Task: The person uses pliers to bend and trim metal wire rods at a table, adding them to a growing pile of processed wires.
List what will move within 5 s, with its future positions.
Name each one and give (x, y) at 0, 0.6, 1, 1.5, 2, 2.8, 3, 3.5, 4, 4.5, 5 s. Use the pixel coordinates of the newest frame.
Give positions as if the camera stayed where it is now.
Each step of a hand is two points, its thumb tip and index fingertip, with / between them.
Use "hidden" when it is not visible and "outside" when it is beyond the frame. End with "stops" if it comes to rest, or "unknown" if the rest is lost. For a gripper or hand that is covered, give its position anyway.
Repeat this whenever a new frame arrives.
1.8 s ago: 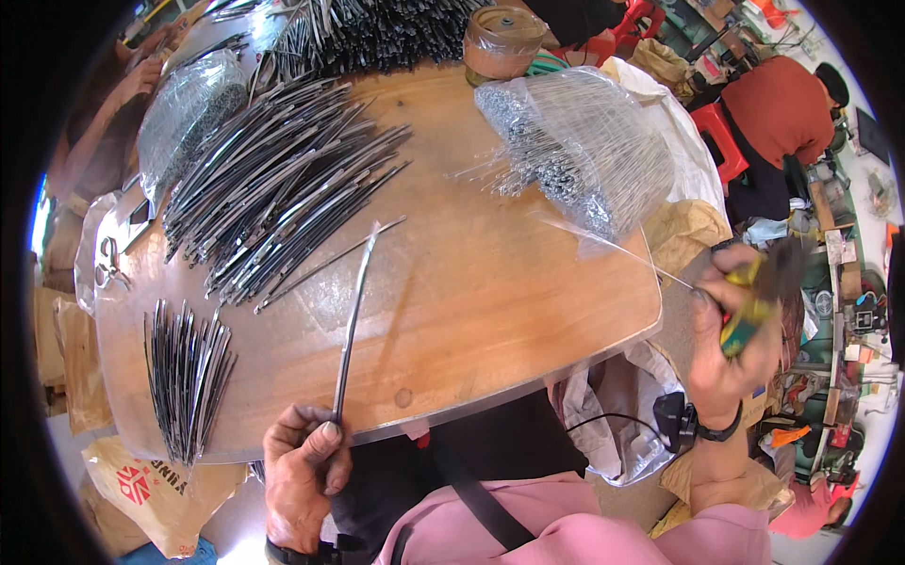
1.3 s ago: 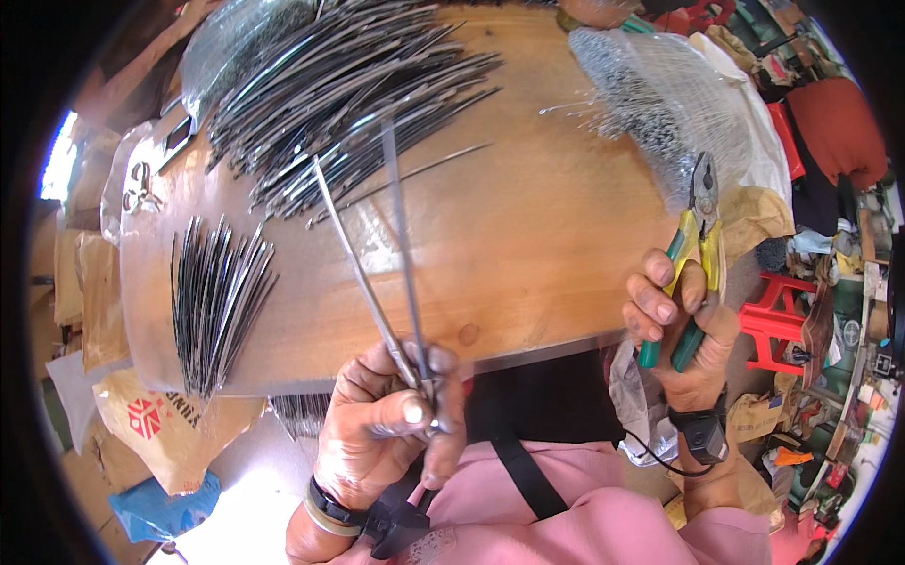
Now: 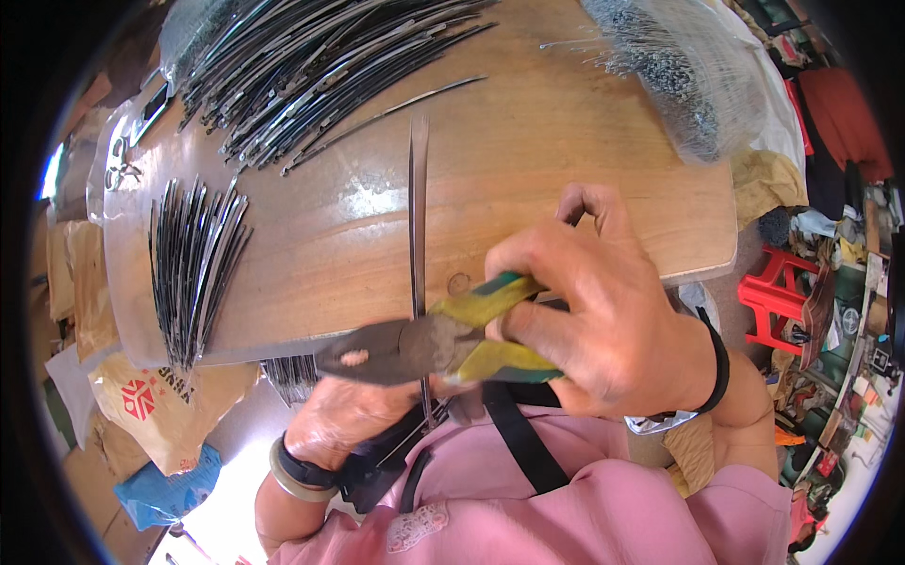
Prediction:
yellow-green pliers: (452, 343) (542, 325) (533, 322) (541, 74) outside (776, 184) (792, 182) (605, 220) (565, 272) (519, 276) (529, 329)
hinged metal rib: (419, 268) (461, 322) (464, 306) (264, 332) (264, 307) (266, 261) stops
hinged metal rib: (382, 116) (382, 116) (382, 116) (382, 116) (382, 117) (318, 194) (418, 291) (427, 288) (438, 290) (421, 268) (458, 280)
thin silver wire: hidden hidden hidden hidden hidden (646, 261) (613, 277) (534, 313) (516, 323) (501, 338) hidden
left hand: (460, 371)/(468, 347) (441, 342)/(453, 342) (440, 330)/(449, 328) (240, 347)/(240, 338) (294, 223)/(289, 186) (334, 315)/(335, 249) (456, 362)/(462, 317) (477, 356)/(478, 342) (473, 356)/(474, 346) (457, 363)/(477, 332) (486, 335)/(496, 344)
right hand: (531, 346)/(519, 318) (562, 377)/(559, 330) (559, 373)/(554, 329) (574, 149)/(568, 101) (630, 35)/outside (761, 233)/(746, 211) (755, 246)/(739, 214) (562, 313)/(571, 286) (577, 310)/(582, 282) (584, 314)/(569, 278) (572, 329)/(566, 299)

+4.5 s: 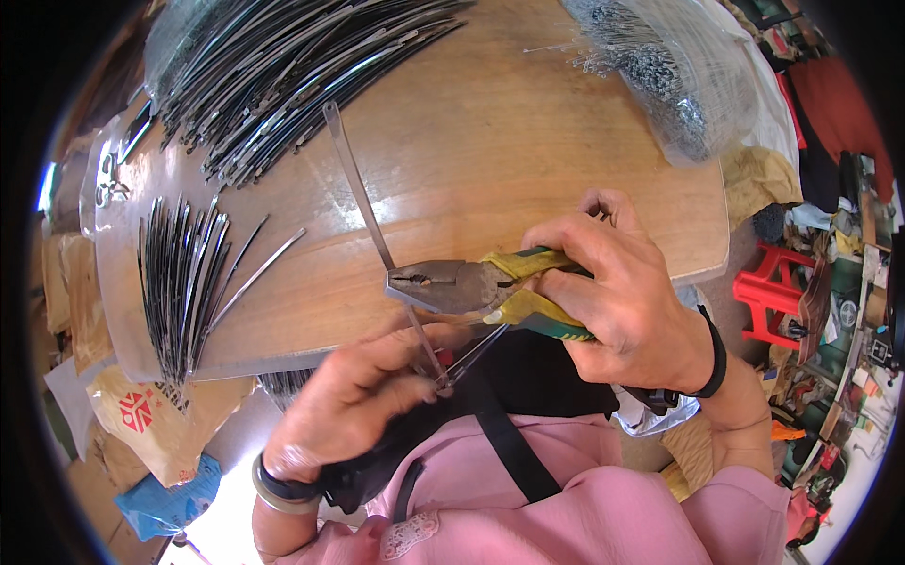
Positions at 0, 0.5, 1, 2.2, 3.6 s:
yellow-green pliers: (495, 290) (506, 343) (539, 342) outside (723, 206)
hinged metal rib: (399, 282) (436, 294) (467, 330) (256, 279) (256, 279)
left hand: (436, 378)/(455, 346) (463, 350)/(474, 359) (439, 359)/(450, 355) (249, 202)/(251, 184) (443, 394)/(443, 364)
right hand: (564, 327)/(546, 291) (552, 342)/(542, 313) (556, 393)/(543, 348) outside (652, 298)/(658, 275)

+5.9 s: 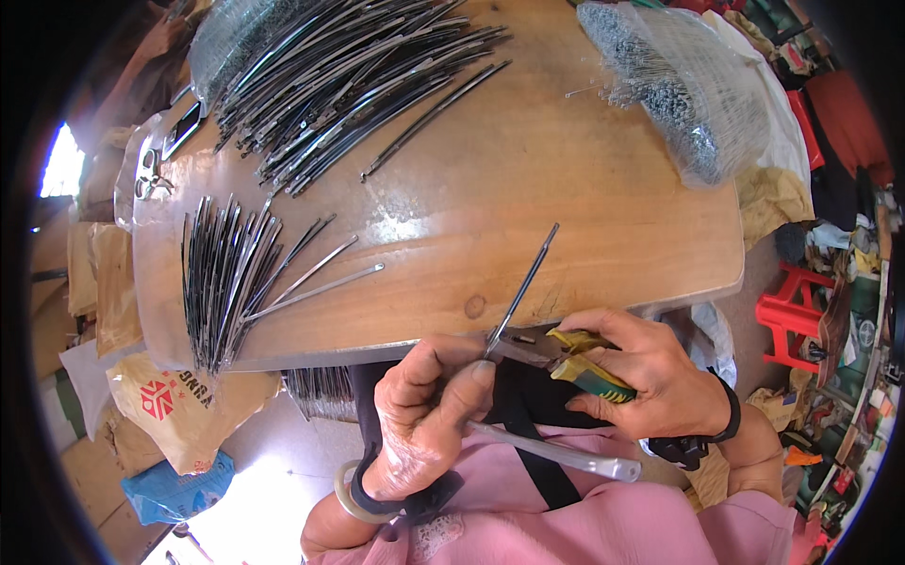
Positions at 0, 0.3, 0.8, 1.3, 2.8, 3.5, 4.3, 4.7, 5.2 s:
yellow-green pliers: (563, 357) (513, 377) (551, 89) (770, 35) (641, 228) (581, 290) (504, 350) (589, 339) (555, 350)
hinged metal rib: (498, 353) (461, 353) (332, 284) hidden (319, 293) stops
hinged metal rib: (433, 116) (433, 116) (433, 116) (418, 117) (471, 303) (481, 300) (480, 311) (477, 317) (489, 350)
thin silver wire: hidden hidden hidden (701, 113) (536, 323) (532, 354) (461, 455) hidden hidden
left hand: (483, 368)/(483, 366) (449, 371)/(451, 373) (261, 304)/(252, 280) (370, 178)/(363, 169) (494, 375)/(503, 364) (496, 392)/(505, 383) (515, 378)/(522, 383) (473, 351)/(489, 353) (473, 369)/(483, 358)
right hand: (580, 407)/(574, 364) (555, 412)/(548, 375) (609, 119)/(599, 100) (650, 124)/(660, 98) (595, 293)/(595, 281) (586, 334)/(584, 304) (570, 365)/(551, 340) (582, 392)/(583, 353) (568, 418)/(560, 360)

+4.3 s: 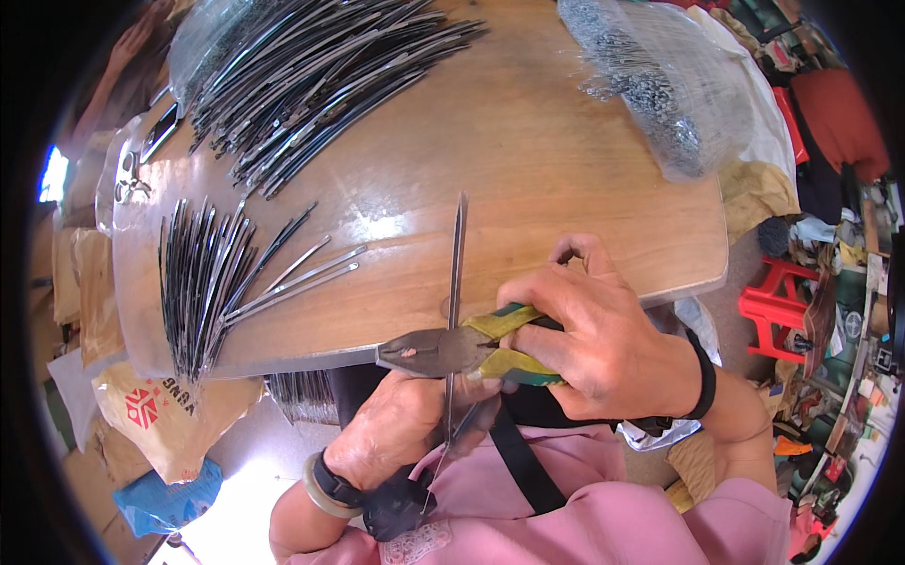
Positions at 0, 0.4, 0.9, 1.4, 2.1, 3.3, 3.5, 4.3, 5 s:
yellow-green pliers: (481, 350) (568, 337) (534, 349) (484, 356) (486, 371) (655, 2) (585, 21) (785, 70) (697, 264)
hinged metal rib: (454, 311) (450, 317) (463, 352) (379, 341) (420, 370) hidden hidden hidden hidden
hinged metal rib: hidden hidden hidden hidden hidden hidden hidden (372, 86) (306, 265)
thin silver wire: hidden hidden hidden hidden hidden hidden hidden (647, 133) (607, 281)
left hand: (492, 379)/(501, 384) (448, 352)/(465, 355) (449, 371)/(459, 360) (370, 361)/(384, 361) (403, 380)/(413, 375) (301, 112)/(297, 95) (312, 102)/(307, 92) (328, 132)/(322, 142) (374, 436)/(390, 355)
right hand: (550, 364)/(529, 340) (563, 392)/(563, 352) (550, 418)/(539, 359) (505, 418)/(489, 371) (519, 413)/(511, 372) (633, 51)/(635, 43) (613, 64)/(608, 51) (768, 101)/(749, 73) (706, 310)/(695, 303)

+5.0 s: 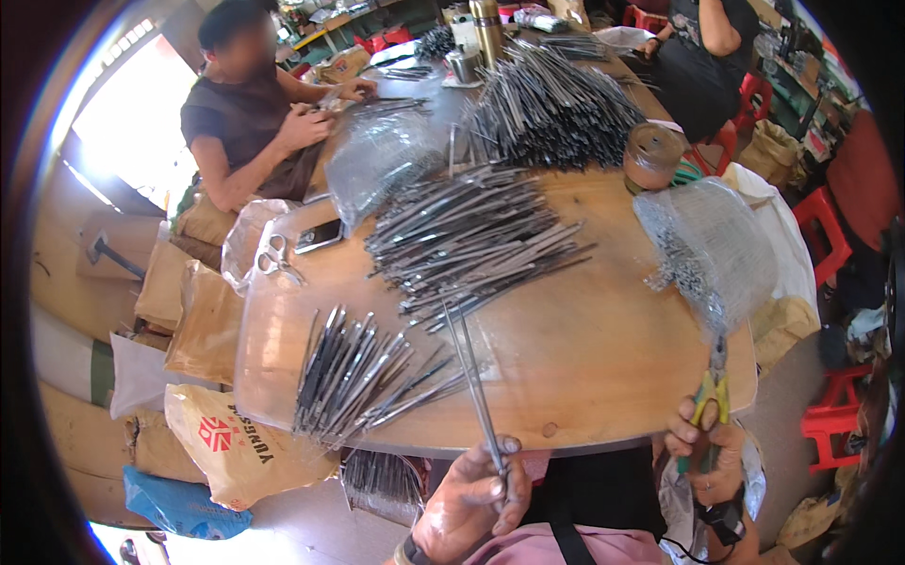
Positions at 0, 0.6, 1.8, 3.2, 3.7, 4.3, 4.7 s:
yellow-green pliers: (711, 395) (708, 364) (575, 434) (598, 465) (544, 431) (624, 252) (692, 243)
hinged metal rib: (475, 388) (510, 418) (542, 424) (565, 453) (475, 413) (454, 424) (454, 424)
thin silver wire: (641, 410) (621, 463) (568, 473) hidden hidden hidden hidden
left hand: (497, 486)/(512, 446) (535, 473)/(533, 465) (548, 501)/(554, 489) (549, 461)/(554, 460) (465, 442)/(462, 441) (409, 393)/(408, 382) (441, 339)/(436, 333)
right hand: (716, 426)/(711, 423) (707, 398)/(704, 392) (616, 452)/(608, 433) (612, 496)/(613, 468) (570, 471)/(569, 430) (657, 274)/(653, 252) (711, 277)/(715, 256)

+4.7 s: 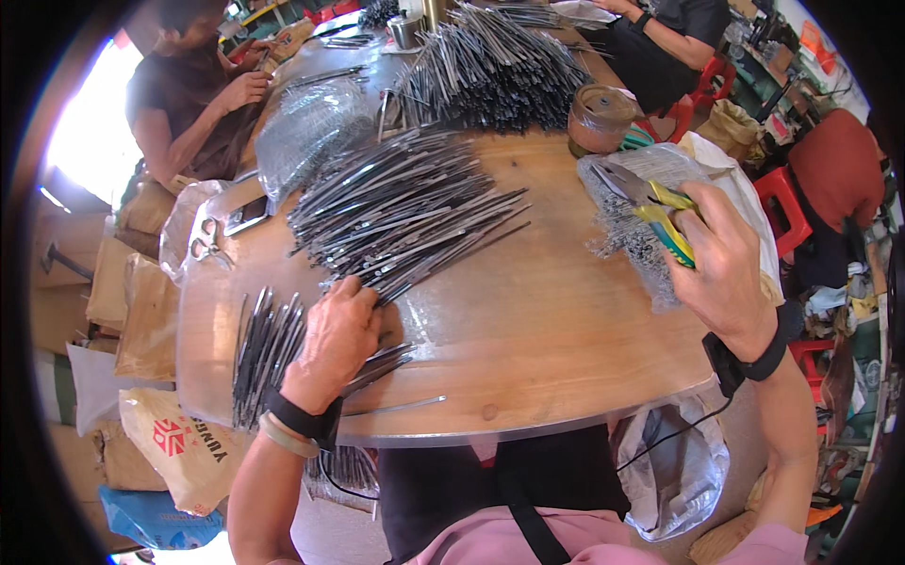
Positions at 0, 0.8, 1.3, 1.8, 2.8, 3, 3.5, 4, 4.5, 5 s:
yellow-green pliers: (653, 208) (762, 250) (726, 250) (691, 293) (554, 416) (529, 426) (530, 461) (589, 444) (540, 455) (508, 439)
hinged metal rib: hidden (437, 332) (469, 364) (370, 379) (465, 408) (465, 407) (521, 415) (517, 441) (503, 440) (430, 390)
thin silver wire: hidden (700, 261) (594, 304) (571, 363) (527, 455) (524, 461) hidden hidden hidden hidden
thin silver wire: hidden hidden (586, 299) hidden hidden (545, 325) stops
left hand: (374, 314)/(369, 307) (397, 374)/(392, 376) (430, 432)/(431, 421) (409, 463)/(416, 418) (504, 485)/(507, 478) (504, 488)/(508, 480) (523, 476)/(529, 459) (504, 455)/(515, 447) (486, 447)/(490, 441) (457, 390)/(468, 383)
right hand: (675, 246)/(680, 223) (706, 272)/(715, 259) (682, 284)/(682, 272) (662, 336)/(660, 329) (602, 435)/(594, 416) (585, 443)/(575, 422) (582, 466)/(574, 450) (582, 479)/(587, 452) (561, 486)/(565, 457) (510, 477)/(508, 444)

